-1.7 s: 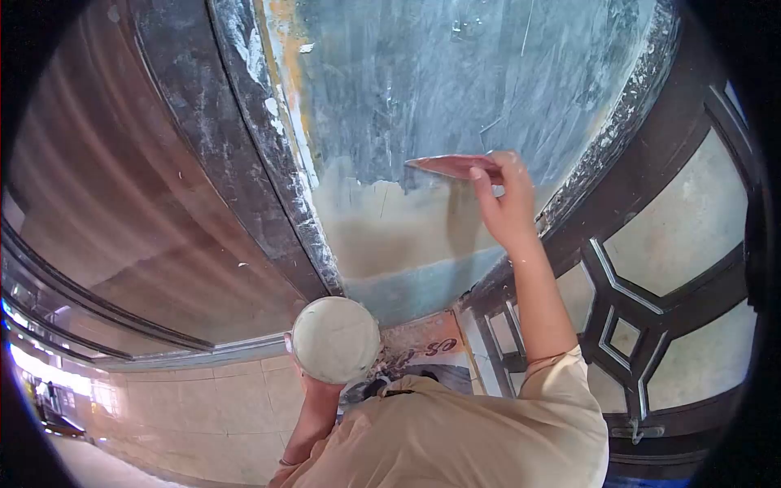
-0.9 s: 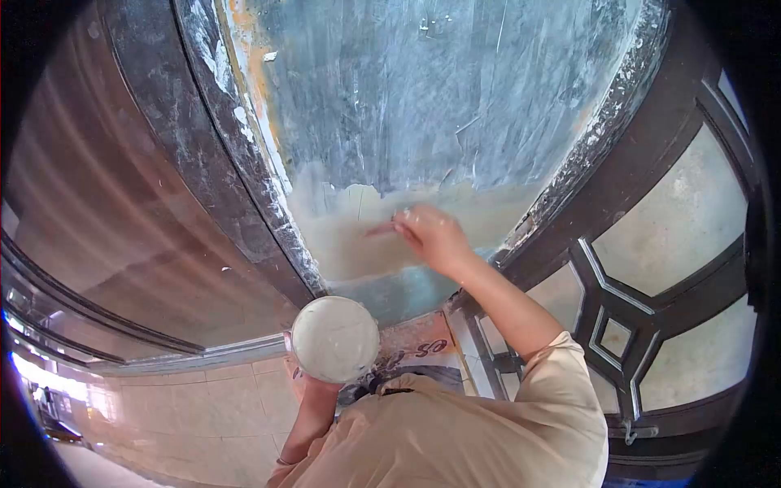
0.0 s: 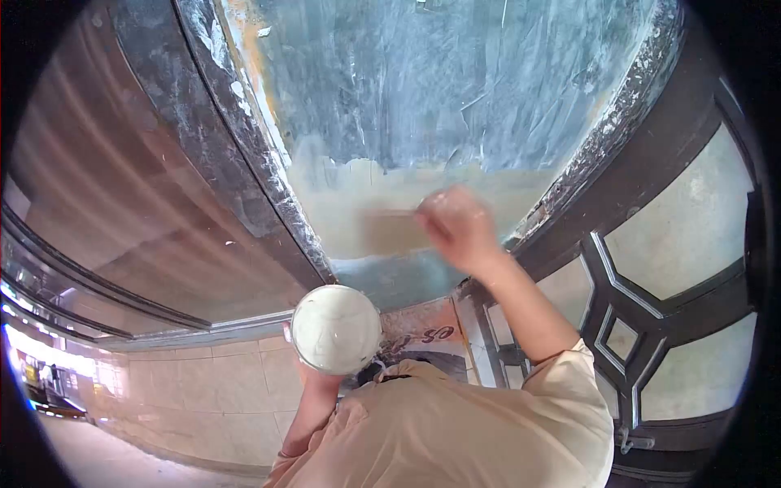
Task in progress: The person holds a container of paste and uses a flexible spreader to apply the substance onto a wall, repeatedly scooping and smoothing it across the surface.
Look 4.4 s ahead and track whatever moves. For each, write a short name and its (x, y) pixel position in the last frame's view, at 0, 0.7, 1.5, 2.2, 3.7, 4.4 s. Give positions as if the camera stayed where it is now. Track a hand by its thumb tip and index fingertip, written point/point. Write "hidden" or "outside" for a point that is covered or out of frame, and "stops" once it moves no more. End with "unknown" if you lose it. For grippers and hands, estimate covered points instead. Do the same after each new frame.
round container of white paste: (336, 329) (326, 343) (362, 326) (402, 319) (395, 320) (403, 315)
red flexible spreader: (404, 215) (368, 221) (443, 221) (522, 137) (473, 206) (499, 168)
left hand: (288, 324)/(325, 299) (276, 346)/(307, 311) (307, 323)/(350, 293) (345, 325)/(383, 289) (344, 317)/(382, 288) (351, 310)/(394, 281)
right hand: (423, 220)/(421, 210) (387, 230)/(390, 221) (455, 219)/(458, 216) (533, 151)/(533, 146) (491, 202)/(490, 194) (512, 174)/(510, 166)

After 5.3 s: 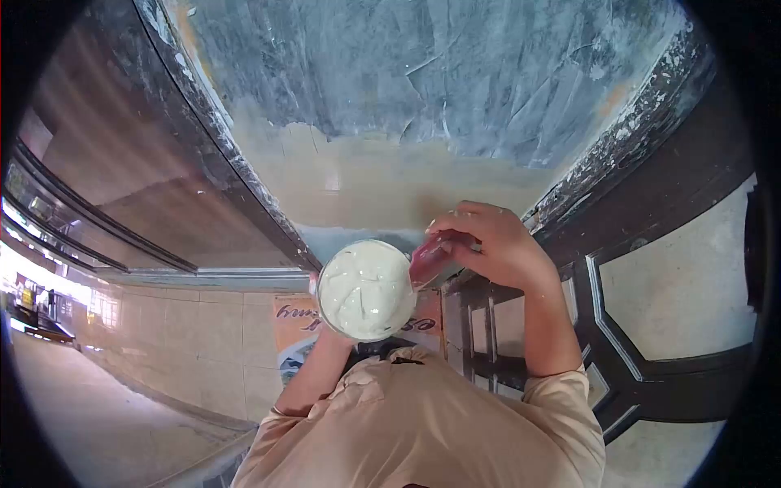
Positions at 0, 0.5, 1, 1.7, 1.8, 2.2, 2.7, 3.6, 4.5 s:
round container of white paste: (366, 290) (348, 283) (318, 279) (296, 271) (299, 273) (306, 277) (298, 276) (315, 271) (336, 279)
red flexible spreader: (434, 257) (413, 240) (339, 243) (360, 242) (368, 247) (383, 244) (403, 183) (398, 179) (490, 206)
left hand: (308, 271)/(367, 247) (285, 266)/(344, 239) (266, 259)/(317, 236) (244, 250)/(301, 234) (248, 249)/(305, 235) (253, 250)/(306, 238) (248, 259)/(295, 239) (262, 245)/(312, 233) (277, 254)/(332, 239)
right hand: (452, 247)/(436, 229) (433, 260)/(427, 252) (370, 265)/(354, 258) (391, 251)/(387, 238) (394, 255)/(392, 242) (393, 249)/(402, 237) (415, 183)/(433, 180) (423, 182)/(440, 180) (502, 207)/(507, 212)

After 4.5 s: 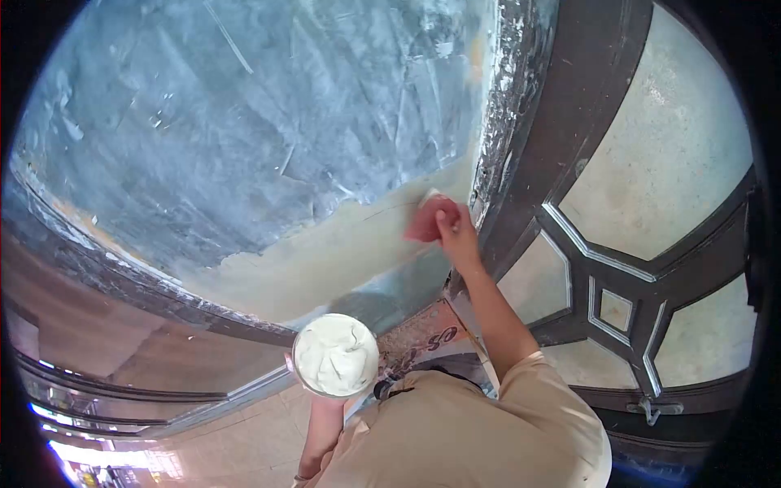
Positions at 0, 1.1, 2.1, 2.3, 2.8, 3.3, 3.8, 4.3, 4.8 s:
round container of white paste: (336, 355) (383, 335) (372, 344) (364, 347) (337, 360) (330, 364) (325, 364) (317, 367) (303, 373)
red flexible spreader: (431, 217) (444, 172) (405, 159) (404, 213) (370, 243) (351, 254) (325, 270) (304, 290) (286, 299)
left hand: (277, 360)/(313, 325) (324, 336)/(363, 301) (316, 346)/(354, 313) (309, 345)/(347, 313) (283, 362)/(319, 328) (277, 366)/(310, 333) (273, 363)/(312, 330) (265, 371)/(298, 336) (257, 377)/(289, 343)
right hand: (440, 213)/(449, 212) (455, 169)/(456, 156) (422, 156)/(425, 145) (421, 201)/(417, 189) (395, 228)/(386, 222) (369, 243)/(366, 237) (341, 252)/(338, 247) (314, 275)/(318, 267) (296, 287)/(299, 281)

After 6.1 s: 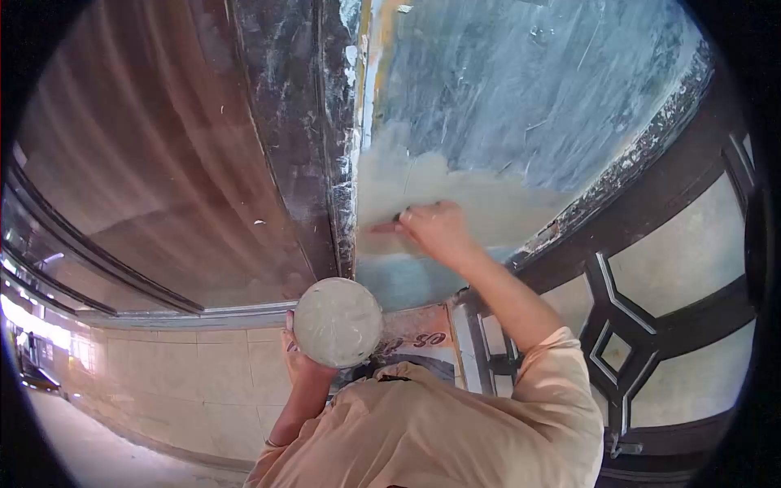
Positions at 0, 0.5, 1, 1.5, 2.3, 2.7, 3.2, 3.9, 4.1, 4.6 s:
round container of white paste: (337, 322) (350, 319) (362, 321) (384, 329) (422, 325) (438, 320) (456, 313) (460, 314) (463, 305) (448, 315)
red flexible spreader: (388, 227) (413, 254) (461, 237) (495, 200) (561, 174) (508, 253) (574, 209) (616, 175) (578, 229) (495, 284)
left hand: (282, 313)/(328, 289) (295, 305)/(344, 284) (308, 309)/(359, 287) (336, 315)/(382, 295) (368, 314)/(418, 291) unknown
right hand: (408, 230)/(414, 225) (428, 257)/(433, 256) (479, 245)/(487, 242) (510, 205)/(517, 203) (574, 184)/(579, 182) (513, 255)/(516, 252) (589, 221)/(593, 219) (625, 195)/(628, 193) (593, 230)/(588, 229) (503, 262)/(493, 261)

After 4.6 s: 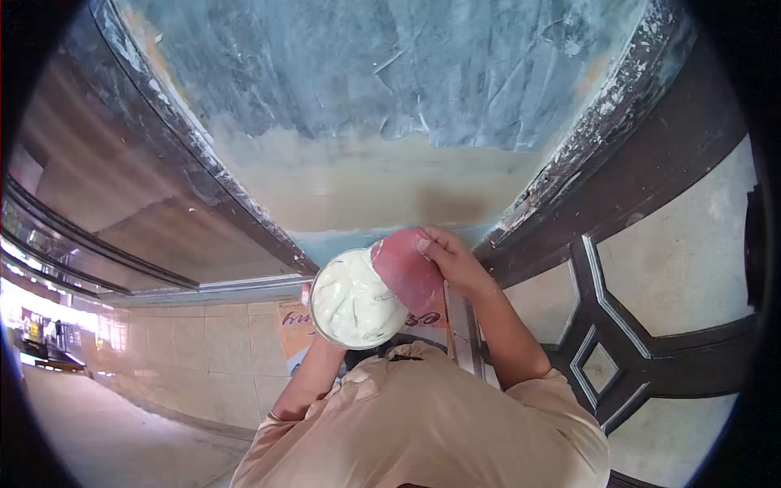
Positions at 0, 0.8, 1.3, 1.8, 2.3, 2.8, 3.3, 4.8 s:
round container of white paste: (359, 299) (336, 311) (294, 283) (285, 270) (283, 267) (265, 266) (263, 269) (248, 272)
red flexible spreader: (408, 268) (381, 202) (324, 241) (294, 237) (259, 243) (251, 247) (269, 230) (234, 94)
left hand: (294, 286)/(328, 264) (273, 292)/(344, 266) (243, 270)/(298, 245) (234, 260)/(282, 234) (236, 254)/(275, 228) (222, 252)/(264, 227) (219, 252)/(254, 231) (210, 254)/(252, 235)
right hand: (417, 243)/(408, 241) (405, 189)/(401, 188) (354, 264)/(340, 245) (313, 274)/(289, 256) (270, 252)/(259, 229) (265, 252)/(253, 232) (289, 240)/(275, 224) (239, 99)/(252, 75)

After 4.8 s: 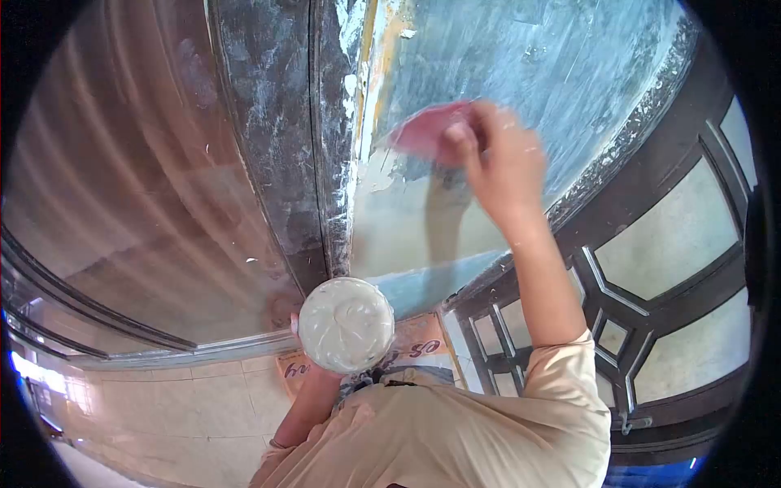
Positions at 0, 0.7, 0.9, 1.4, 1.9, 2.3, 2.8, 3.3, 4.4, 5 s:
red flexible spreader: (427, 134) (395, 188) (439, 120) (414, 155) (392, 214) (399, 203) (384, 223) (406, 184) (403, 178) (447, 101)
right hand: (444, 143)/(456, 124) (417, 179)/(427, 159) (446, 124)/(462, 111) (429, 158)/(444, 146) (416, 202)/(424, 189) (420, 194)/(431, 184) (399, 213)/(409, 196) (428, 173)/(446, 162) (422, 177)/(435, 165) (459, 110)/(477, 96)

